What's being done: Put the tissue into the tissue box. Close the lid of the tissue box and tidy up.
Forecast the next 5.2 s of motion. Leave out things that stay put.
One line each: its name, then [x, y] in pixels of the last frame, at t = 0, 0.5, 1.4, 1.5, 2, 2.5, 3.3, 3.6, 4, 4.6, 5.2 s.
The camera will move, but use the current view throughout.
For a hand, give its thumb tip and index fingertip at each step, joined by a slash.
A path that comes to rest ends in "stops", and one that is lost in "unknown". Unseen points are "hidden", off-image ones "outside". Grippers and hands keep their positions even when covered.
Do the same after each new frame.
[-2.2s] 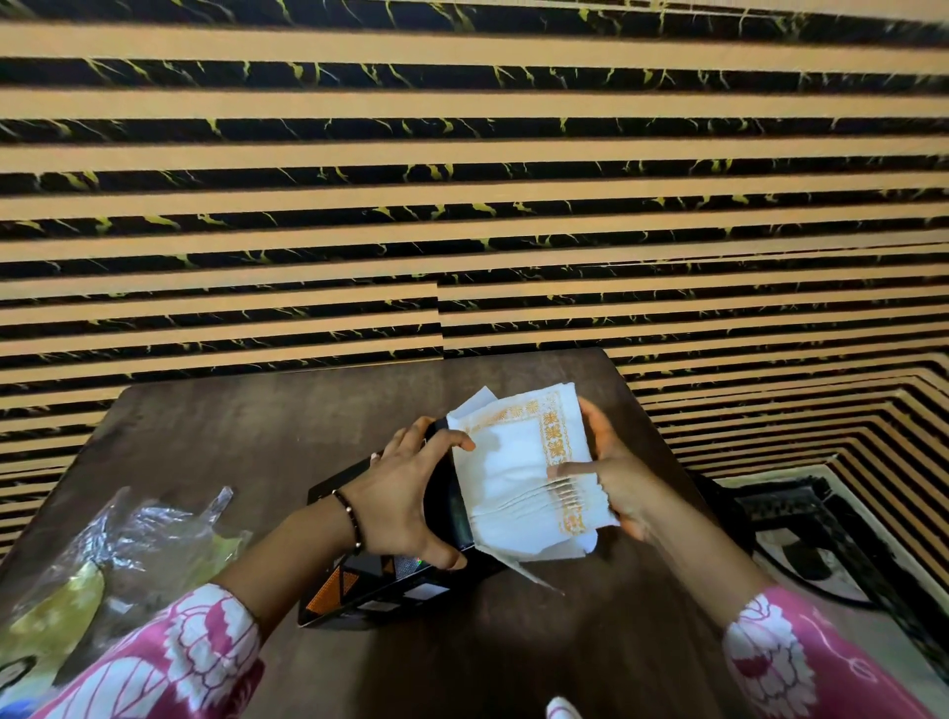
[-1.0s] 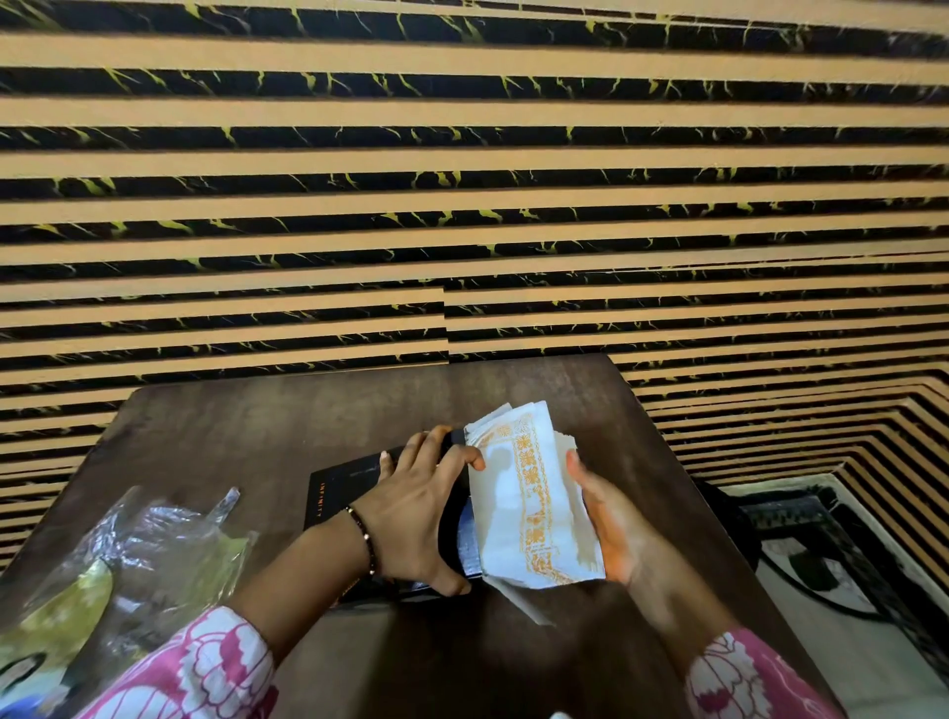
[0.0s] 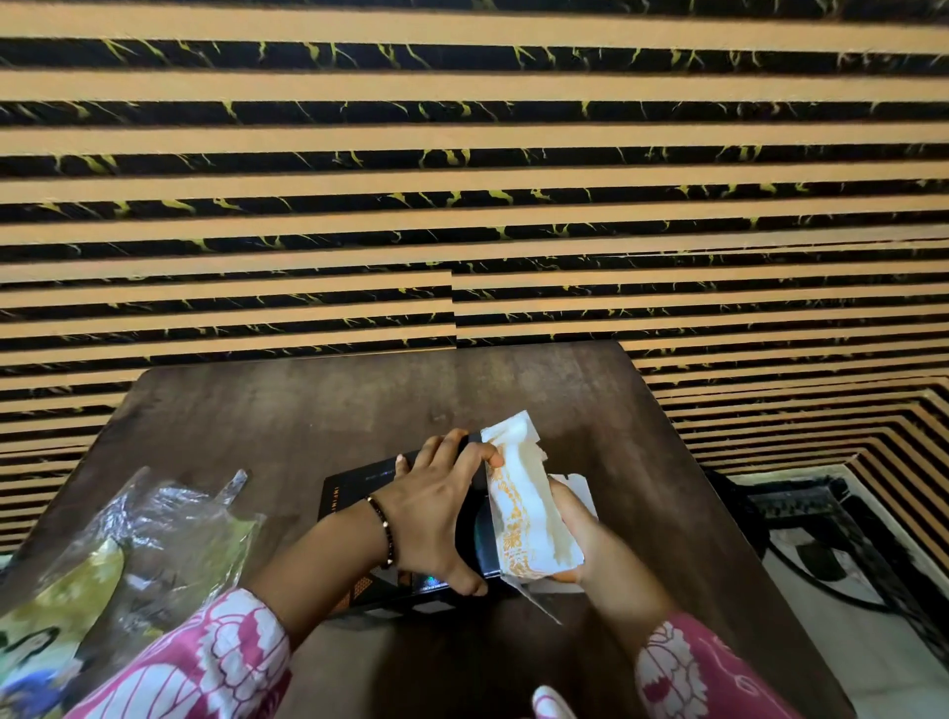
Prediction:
stack of white tissues with orange print: [523, 504] [514, 569] [512, 614] [517, 558] [518, 564] [437, 533] [435, 535] hidden hidden hidden hidden
black tissue box with orange and grey triangles: [400, 534] [396, 545] [416, 552] [415, 551] [414, 553] [417, 556] [422, 555] [415, 558] stops
left hand: [480, 590]/[495, 456] [477, 610]/[498, 479] [374, 515]/[329, 474] [372, 513]/[328, 473] [372, 512]/[329, 476] [375, 514]/[328, 480] [373, 511]/[327, 470] [471, 516]/[453, 453] [477, 512]/[461, 458] [530, 572]/[470, 466] [525, 570]/[514, 482]
right hand: [523, 493]/[526, 482] [510, 531]/[495, 493] [483, 571]/[454, 529] [526, 553]/[514, 517] [528, 533]/[520, 550] [507, 575]/[493, 572] [520, 506]/[489, 539] [542, 626]/[557, 607] [539, 559]/[534, 646] [535, 509]/[499, 533] [524, 495]/[501, 511]

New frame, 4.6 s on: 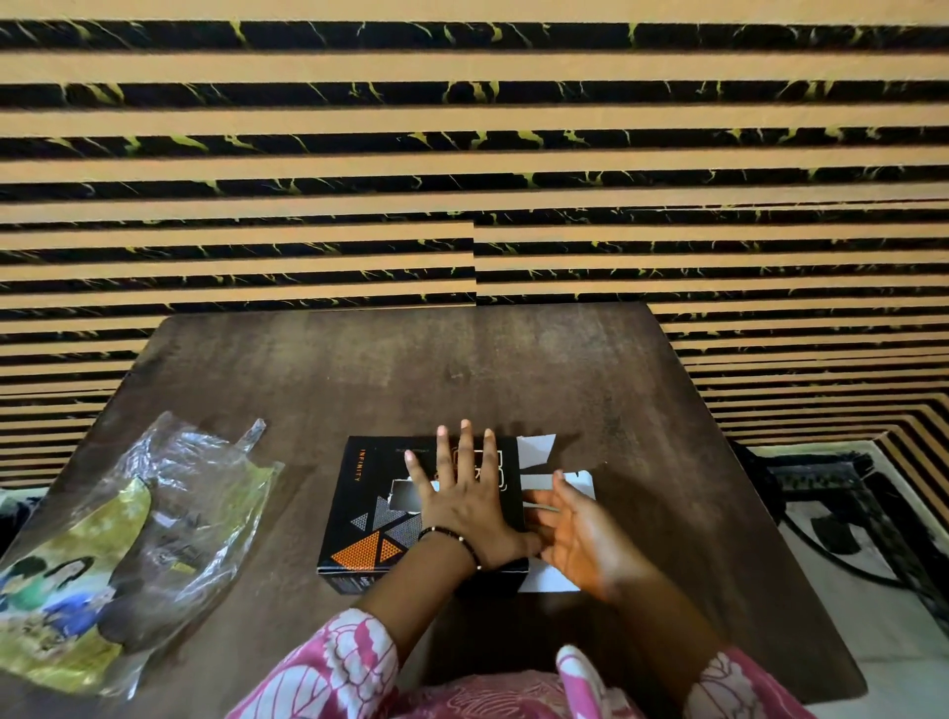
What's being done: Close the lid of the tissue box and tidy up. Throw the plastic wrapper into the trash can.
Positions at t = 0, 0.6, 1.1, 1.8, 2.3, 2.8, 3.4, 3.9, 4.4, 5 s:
stack of white tissues with orange print: hidden hidden hidden hidden [446, 496] [440, 493] [469, 347] [460, 284] [458, 284] hidden
black tissue box with orange and grey triangles: [426, 513] [424, 513] [426, 513] [424, 511] [440, 511] [439, 509] [463, 377] [451, 318] stops
clear plastic wrapper with yellow print: [142, 549] [142, 549] [142, 549] [142, 549] [142, 549] [142, 549] [142, 549] [142, 549] [142, 549] [206, 538]
left hand: [544, 532]/[487, 426] [539, 530]/[531, 443] [535, 529]/[528, 467] [524, 486]/[505, 431] [380, 493]/[349, 445] [355, 544]/[345, 500] [403, 388]/[394, 359] [399, 324]/[385, 306] [367, 391]/[351, 374] [97, 596]/outside
right hand: [552, 472]/[514, 492] [542, 457]/[516, 472] [585, 496]/[579, 489] [520, 492]/[518, 463] [541, 517]/[544, 475] [510, 549]/[516, 500] [515, 386]/[519, 356] [499, 319]/[510, 299] [482, 397]/[478, 397] [236, 514]/[246, 479]

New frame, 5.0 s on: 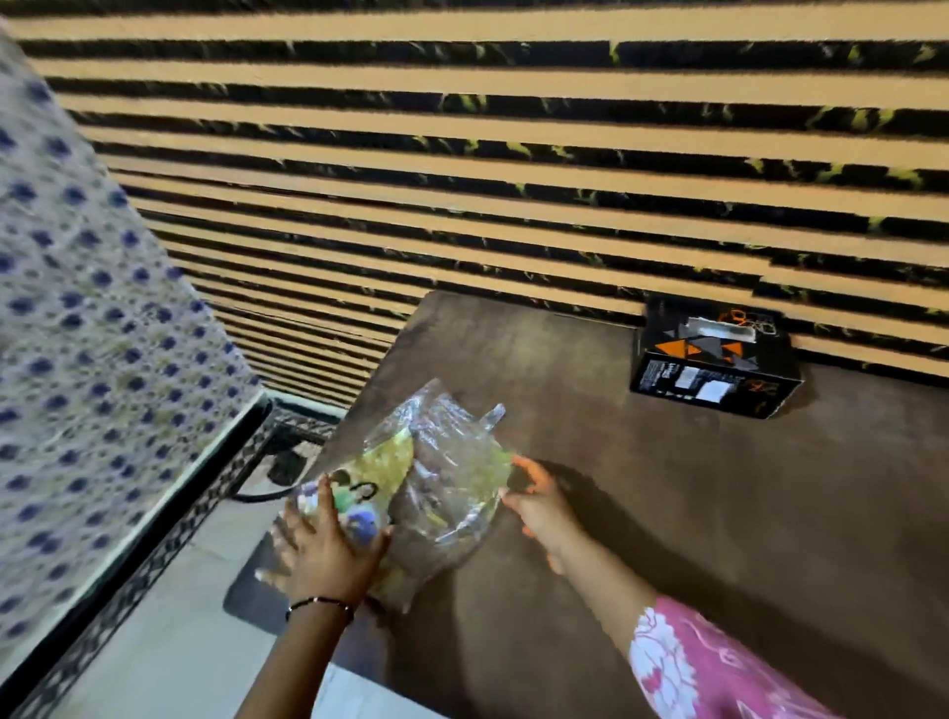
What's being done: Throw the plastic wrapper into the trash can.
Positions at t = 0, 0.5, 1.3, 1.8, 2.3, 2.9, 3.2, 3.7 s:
clear plastic wrapper with yellow print: [415, 486] [453, 471] [729, 672] outside outside outside outside outside
left hand: [394, 522]/[322, 477] [427, 513]/[426, 507] outside/[864, 665] outside outside outside outside outside
right hand: [502, 494]/[506, 464] [433, 550]/[428, 536] outside/[792, 701] outside outside outside outside outside

